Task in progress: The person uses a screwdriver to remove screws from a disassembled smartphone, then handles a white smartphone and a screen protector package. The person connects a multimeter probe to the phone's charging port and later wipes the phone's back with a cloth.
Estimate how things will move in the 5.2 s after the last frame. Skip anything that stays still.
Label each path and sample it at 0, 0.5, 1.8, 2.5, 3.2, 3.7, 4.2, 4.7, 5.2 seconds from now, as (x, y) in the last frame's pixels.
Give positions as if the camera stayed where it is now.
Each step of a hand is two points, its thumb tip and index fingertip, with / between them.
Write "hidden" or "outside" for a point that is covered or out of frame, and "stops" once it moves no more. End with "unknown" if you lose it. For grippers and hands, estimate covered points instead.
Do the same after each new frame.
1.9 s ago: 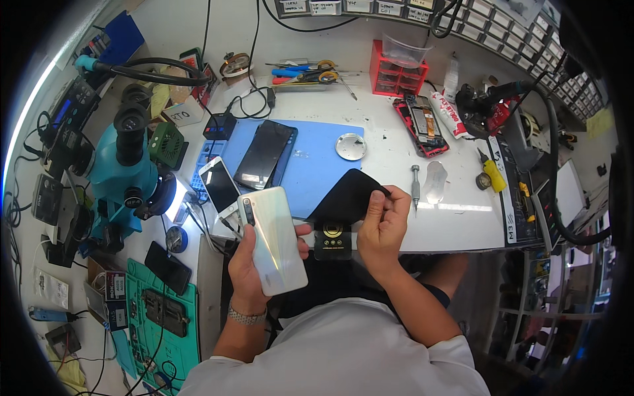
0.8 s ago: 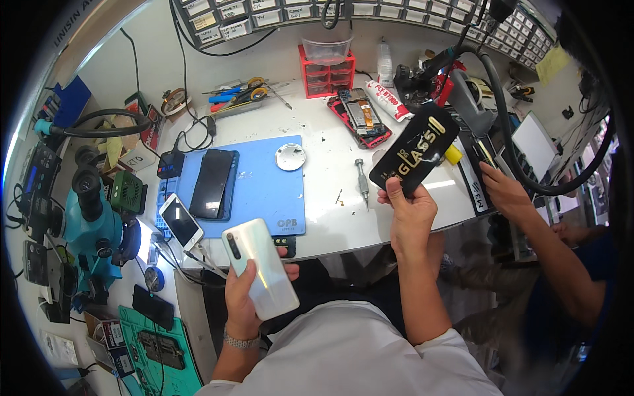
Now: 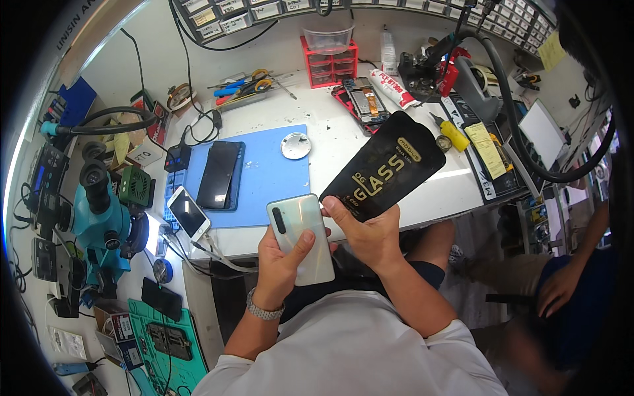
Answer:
pearly white smartphone: (301, 240) (302, 239) (275, 216) hidden hidden hidden hidden hidden hidden
black screen protector card with gold GLASS lettering: (384, 168) (386, 175) (377, 200) (331, 159) (348, 159) (350, 159) (353, 158) (354, 155) (356, 166)
left hand: (311, 232)/(308, 210) (313, 232)/(309, 210) (268, 204)/(269, 190) (277, 192)/(249, 169) (281, 190)/(263, 164) (276, 182)/(262, 160) (263, 176)/(259, 162) (264, 177)/(259, 159) (282, 182)/(273, 165)
right hand: (329, 202)/(331, 199) (328, 206)/(332, 202) (327, 234)/(332, 221) (302, 211)/(311, 200) (315, 219)/(319, 200) (295, 253)/(303, 241) (321, 220)/(328, 216) (321, 216)/(328, 211) (321, 215)/(328, 206)

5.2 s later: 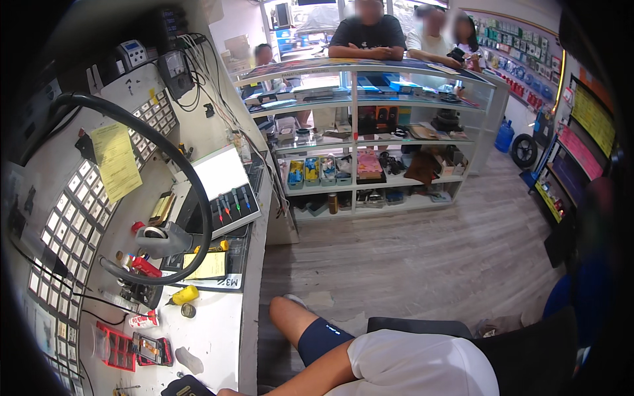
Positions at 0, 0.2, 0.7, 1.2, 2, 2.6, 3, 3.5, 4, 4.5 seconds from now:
black screen protector card with gold GLASS lettering: (187, 388) (185, 384) (202, 377) (206, 376) outside (201, 379) (223, 385) (224, 386) outside (218, 389)

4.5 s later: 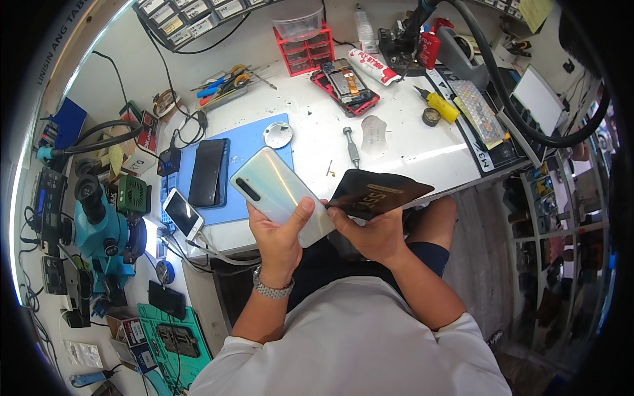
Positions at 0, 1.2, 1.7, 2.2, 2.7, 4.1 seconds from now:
pearly white smartphone: (282, 196) (275, 189) (266, 194) (263, 196) (259, 200) (277, 193)
black screen protector card with gold GLASS lettering: (376, 194) (319, 169) (344, 162) (328, 173) (331, 174) (329, 155)
left hand: (309, 199)/(274, 176) (291, 185)/(267, 170) (275, 187)/(258, 179) (273, 190)/(255, 183) (273, 193)/(251, 185) (293, 192)/(267, 171)
right hand: (331, 214)/(334, 197) (319, 213)/(322, 200) (328, 203)/(332, 194) (320, 206)/(323, 199) (319, 203)/(320, 195) (310, 196)/(311, 181)

